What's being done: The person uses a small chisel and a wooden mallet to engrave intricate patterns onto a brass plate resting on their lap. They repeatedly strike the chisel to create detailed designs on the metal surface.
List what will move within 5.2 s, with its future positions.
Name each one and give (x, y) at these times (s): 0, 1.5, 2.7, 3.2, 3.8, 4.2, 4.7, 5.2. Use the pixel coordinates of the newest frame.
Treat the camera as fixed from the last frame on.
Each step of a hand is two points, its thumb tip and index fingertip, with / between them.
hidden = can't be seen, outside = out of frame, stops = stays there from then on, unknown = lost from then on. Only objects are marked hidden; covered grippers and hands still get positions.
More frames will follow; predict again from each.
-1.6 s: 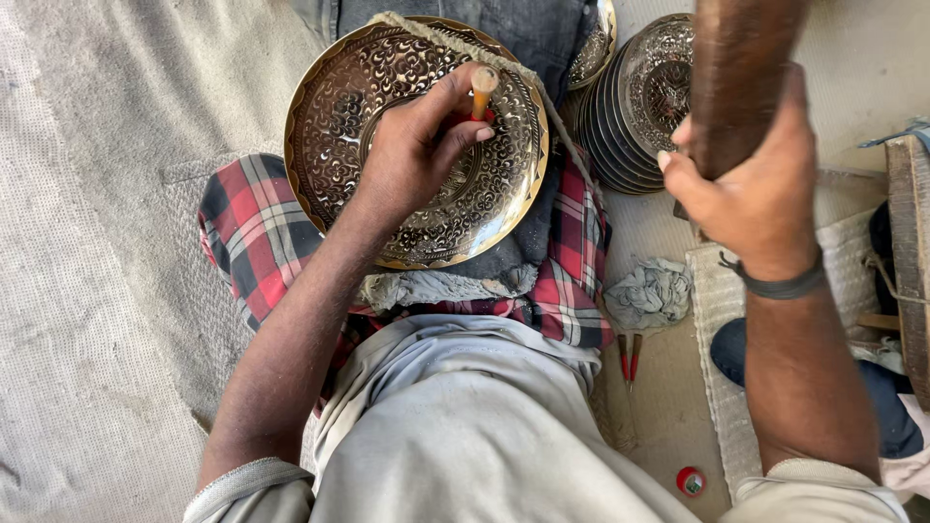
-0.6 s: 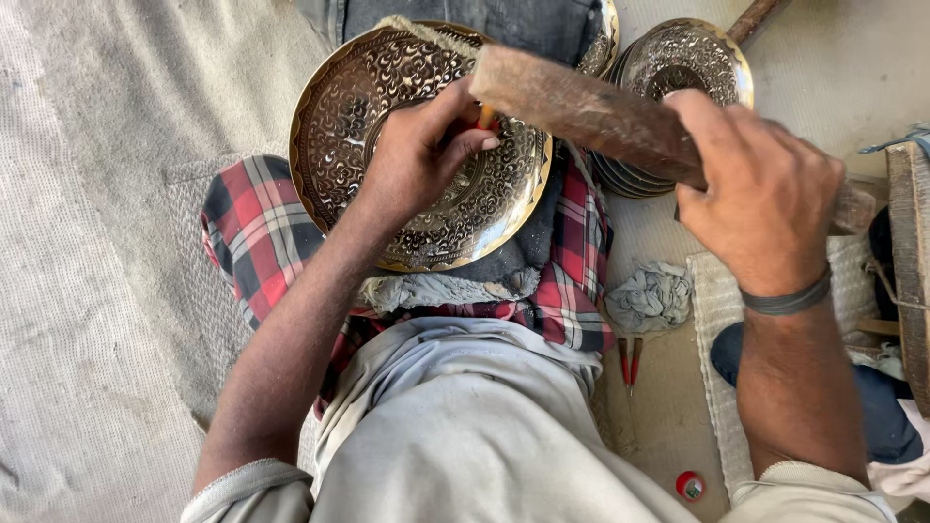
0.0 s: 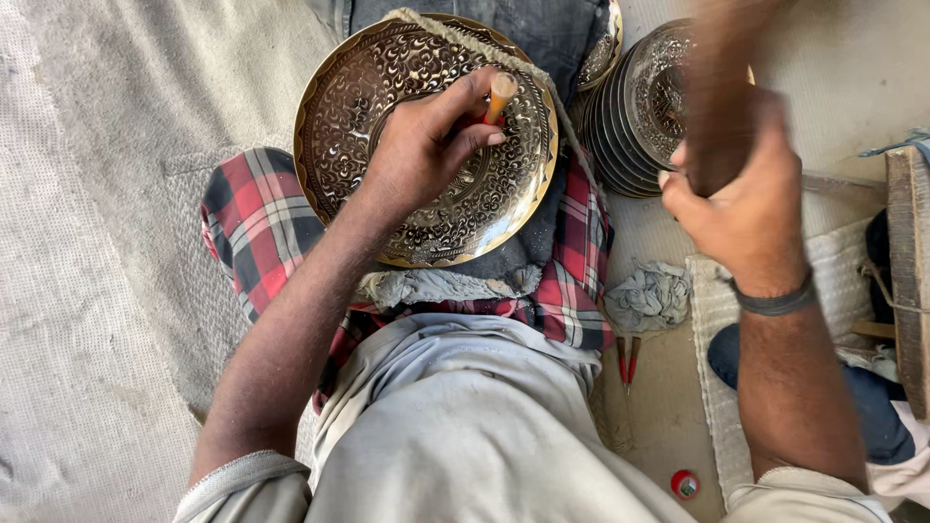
wooden mallet stick: (722, 102) (652, 126) (650, 126) (735, 88) (641, 128) (633, 134) (633, 144) (629, 190)
small orange and red chisel: (496, 108) (495, 113) (472, 109) (470, 107) (472, 110) (472, 112) (472, 114) (509, 123)
left hand: (498, 141)/(492, 75) (498, 145)/(500, 77) (480, 140)/(467, 80) (479, 138)/(467, 76) (481, 137)/(471, 73) (480, 140)/(472, 72) (477, 142)/(473, 72) (501, 149)/(526, 93)
right hand: (656, 166)/(697, 101) (665, 197)/(695, 115) (660, 195)/(693, 113) (656, 145)/(688, 66) (674, 158)/(680, 89) (670, 170)/(675, 97) (661, 196)/(684, 107) (600, 246)/(644, 194)

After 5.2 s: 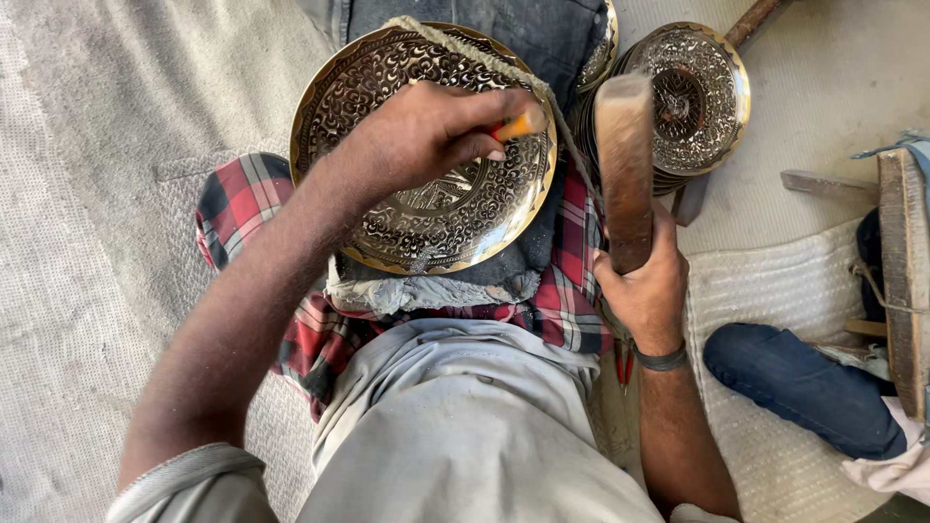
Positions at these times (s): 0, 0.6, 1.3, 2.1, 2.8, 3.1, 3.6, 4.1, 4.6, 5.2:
wooden mallet stick: (626, 196) (656, 194) (660, 201) (580, 92) (574, 94) (581, 117) (597, 119) (610, 123) (634, 217) (616, 198)
small orange and red chisel: (510, 129) (520, 140) (500, 76) (424, 111) (422, 108) (422, 108) (422, 109) (422, 109) (521, 133) (523, 146)
left hand: (502, 154)/(527, 99) (505, 165)/(542, 114) (494, 116)/(502, 60) (451, 127)/(397, 86) (442, 125)/(397, 84) (440, 125)/(414, 93) (445, 125)/(414, 91) (448, 122)/(404, 88) (514, 158)/(554, 107) (508, 170)/(550, 127)
right hand: (598, 251)/(641, 200) (606, 253)/(646, 209) (591, 263)/(635, 226) (615, 142)/(611, 57) (650, 140)/(582, 47) (676, 139)/(602, 62) (669, 137)/(592, 61) (696, 165)/(642, 85) (592, 268)/(624, 237) (607, 241)/(653, 205)

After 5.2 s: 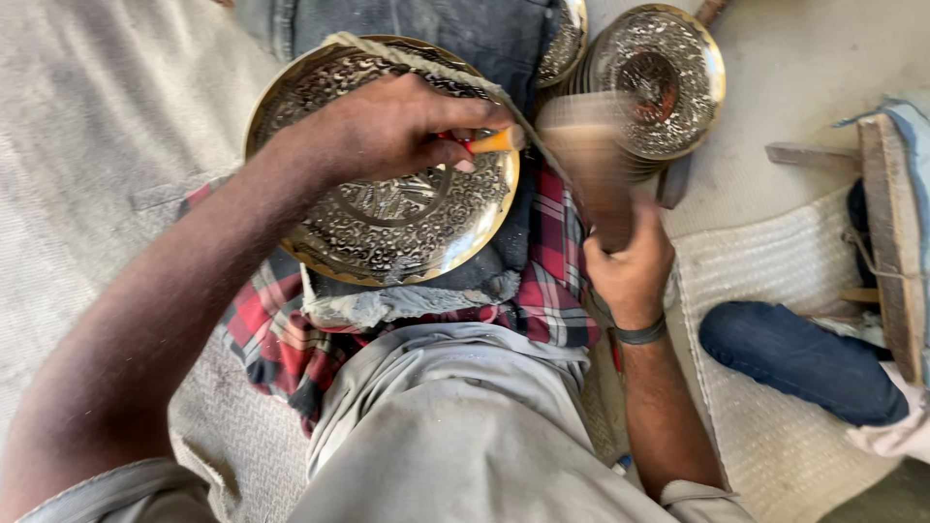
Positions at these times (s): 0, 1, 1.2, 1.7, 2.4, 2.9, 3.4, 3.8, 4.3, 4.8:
wooden mallet stick: (600, 182) (598, 175) (592, 178) (606, 180) (656, 139) (695, 113) (603, 147) (603, 157) (579, 150) (534, 46)
small orange and red chisel: (487, 142) (482, 137) (478, 137) (480, 135) (476, 116) (471, 115) (470, 115) (464, 119) (288, 10) (168, 105)
left hand: (474, 169)/(513, 119) (456, 153)/(509, 114) (456, 156)/(502, 115) (472, 163)/(509, 109) (472, 151)/(484, 90) (471, 149)/(483, 86) (469, 148)/(487, 90) (468, 149)/(485, 92) (317, 35)/outside (168, 93)/(122, 59)
right hand: (596, 227)/(639, 185) (587, 224)/(629, 190) (586, 227)/(631, 188) (597, 229)/(640, 190) (613, 198)/(658, 139) (625, 189)/(664, 126) (621, 200)/(650, 139) (627, 204)/(656, 150) (527, 233)/(564, 181) (507, 117)/(544, 50)

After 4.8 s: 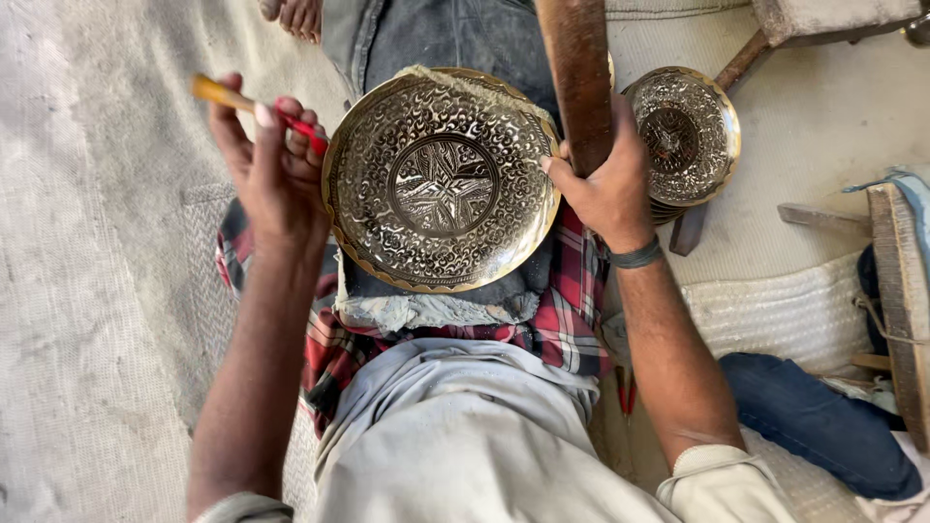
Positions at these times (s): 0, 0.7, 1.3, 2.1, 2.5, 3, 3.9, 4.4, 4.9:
wooden mallet stick: (584, 102) (621, 137) (633, 110) (635, 109) (690, 102) (644, 129) (656, 139) (649, 111) (713, 104)
small orange and red chisel: (259, 110) (413, 120) (474, 125) (473, 116) (473, 114) (480, 111) (485, 122) (484, 119) (485, 113)
left hand: (266, 100)/(227, 67) (444, 142)/(398, 95) (488, 144)/(469, 91) (484, 140)/(466, 88) (485, 138)/(467, 85) (487, 138)/(472, 81) (488, 143)/(475, 79) (494, 143)/(486, 89) (492, 145)/(482, 85)
right hand: (552, 159)/(592, 107) (552, 204)/(591, 164) (636, 164)/(679, 81) (676, 149)/(673, 91) (657, 168)/(680, 70) (677, 165)/(683, 92) (664, 152)/(679, 89) (668, 149)/(693, 80) (667, 165)/(695, 79)

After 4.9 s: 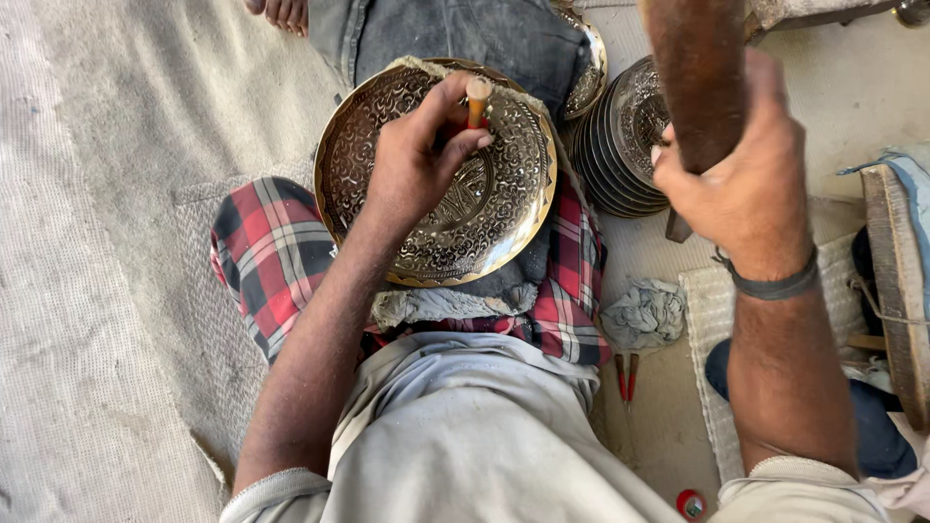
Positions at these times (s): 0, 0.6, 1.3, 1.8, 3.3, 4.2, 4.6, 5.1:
wooden mallet stick: (703, 94) (661, 119) (735, 113) (666, 128) (722, 137) (589, 171) (600, 198) (587, 181)
small orange and red chisel: (477, 109) (479, 116) (484, 119) (485, 120) (475, 133) stops
left hand: (484, 140)/(473, 80) (490, 142)/(482, 85) (488, 150)/(482, 91) (490, 152)/(489, 85) (481, 159)/(474, 99) (476, 163)/(472, 122) (474, 162)/(471, 131) (477, 163)/(480, 114)
right hand: (659, 158)/(685, 70) (654, 172)/(675, 108) (657, 168)/(690, 100) (650, 184)/(664, 133) (617, 210)/(677, 150) (612, 216)/(628, 142) (599, 234)/(622, 152) (603, 248)/(622, 168)

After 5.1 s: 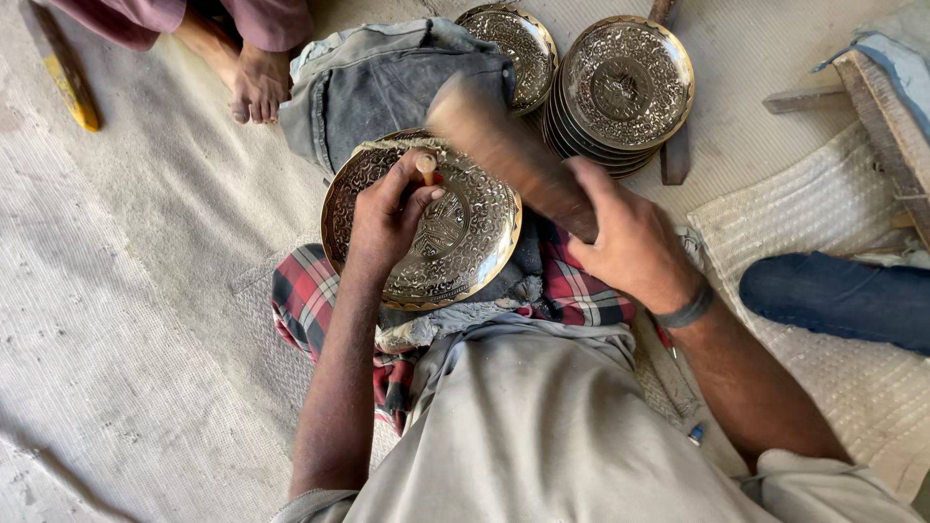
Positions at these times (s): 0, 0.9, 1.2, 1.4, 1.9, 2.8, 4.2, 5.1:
wooden mallet stick: (541, 182) (568, 166) (546, 195) (546, 193) (558, 182) (570, 234) (580, 203) (604, 184)
small orange and red chisel: (429, 174) (436, 178) (442, 181) (444, 182) (439, 180) (446, 174) (474, 176) (464, 175)
left hand: (441, 194)/(427, 153) (447, 199)/(434, 153) (447, 202)/(437, 155) (449, 204)/(439, 157) (447, 207)/(445, 157) (452, 197)/(449, 151) (464, 191)/(484, 154) (458, 201)/(474, 156)
right hand: (578, 237)/(567, 162) (575, 236)/(587, 160) (575, 243)/(587, 168) (574, 248)/(588, 172) (571, 258)/(582, 186) (548, 293)/(576, 231) (566, 261)/(592, 221) (565, 257)/(586, 221)

